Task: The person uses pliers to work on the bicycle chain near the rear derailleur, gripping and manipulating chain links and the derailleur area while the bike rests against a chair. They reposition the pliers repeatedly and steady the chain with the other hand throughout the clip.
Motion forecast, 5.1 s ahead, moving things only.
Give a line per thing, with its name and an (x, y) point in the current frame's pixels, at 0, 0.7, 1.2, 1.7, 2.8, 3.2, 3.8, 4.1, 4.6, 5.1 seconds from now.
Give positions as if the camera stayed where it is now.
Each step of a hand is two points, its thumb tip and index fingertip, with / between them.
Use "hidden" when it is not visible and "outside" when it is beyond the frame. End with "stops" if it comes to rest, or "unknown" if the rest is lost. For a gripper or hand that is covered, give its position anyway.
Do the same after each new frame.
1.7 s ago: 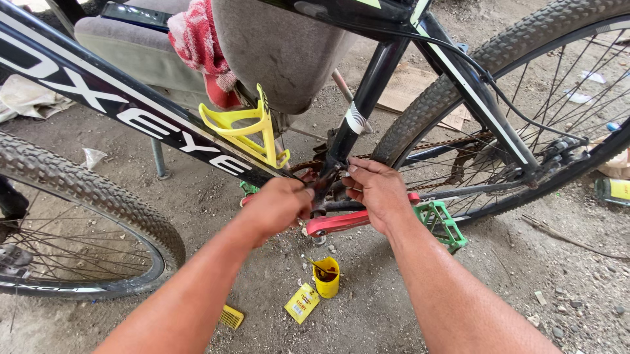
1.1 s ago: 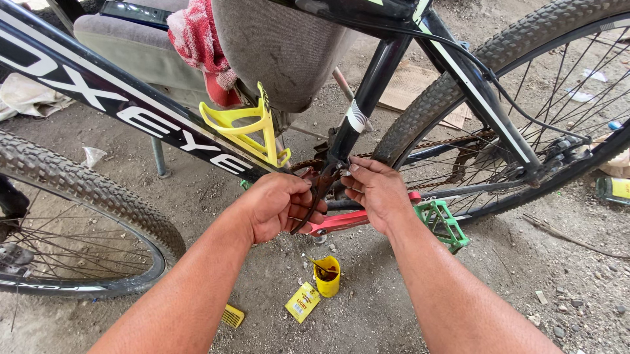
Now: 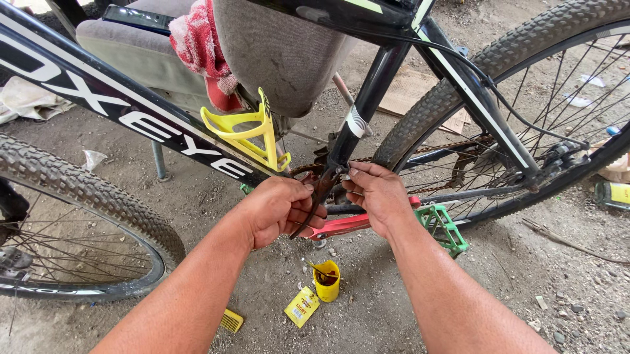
rusty metal pliers: (321, 192) (326, 183) (321, 194) (323, 188) (374, 195) (362, 197) (354, 199) (351, 192) stops
left hand: (308, 185)/(310, 200) (320, 199)/(309, 196) (309, 186)/(312, 204) (313, 187)/(312, 207) (384, 224)/(375, 221) (376, 221)/(369, 222) (360, 214)/(356, 221) (361, 200)/(363, 212) (363, 200)/(360, 202) (362, 202)/(358, 207)
right hand: (353, 171)/(348, 166) (353, 171)/(349, 166) (354, 171)/(348, 166) (353, 171)/(348, 167) (379, 191)/(369, 192) (404, 248)/(401, 216) (395, 239)/(399, 189) (382, 224)/(389, 181) (384, 224)/(387, 188) (383, 226)/(387, 189)

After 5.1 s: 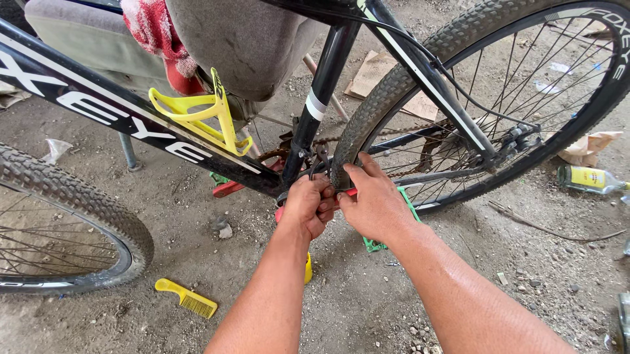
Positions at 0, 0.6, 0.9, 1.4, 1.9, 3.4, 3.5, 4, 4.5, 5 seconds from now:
rusty metal pliers: (319, 165) (313, 171) (312, 168) (319, 168) (314, 166) (305, 177) (301, 171) (283, 169) (288, 170) (294, 176)
left hand: (328, 179)/(324, 183) (320, 182)/(318, 185) (321, 184)/(317, 187) (330, 182)/(324, 188) (322, 181)/(316, 178) (302, 180)/(300, 197) (306, 181)/(312, 194) (279, 182)/(273, 185) (274, 204)/(266, 194) (286, 198)/(295, 201)
right hand: (345, 199)/(350, 165) (346, 202)/(349, 170) (346, 202)/(350, 170) (346, 201)/(349, 170) (344, 201)/(349, 169) (308, 188)/(300, 189) (306, 194)/(296, 190) (316, 171)/(334, 143) (310, 184)/(322, 146) (310, 182)/(320, 145)

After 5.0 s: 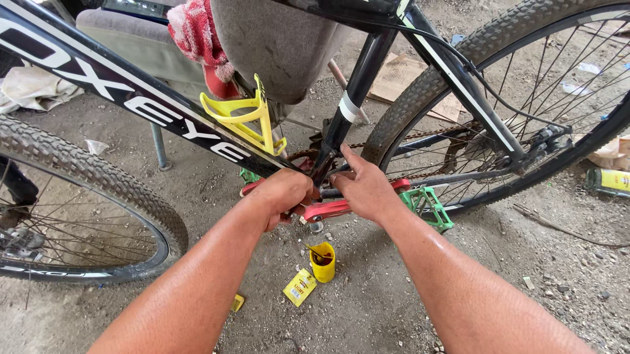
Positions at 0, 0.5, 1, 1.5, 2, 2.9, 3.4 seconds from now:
left hand: (311, 194)/(319, 198) (305, 191)/(317, 196) (310, 177)/(319, 187) (311, 176)/(319, 186) (309, 177)/(319, 187) (312, 180)/(315, 190) (309, 188)/(302, 185)

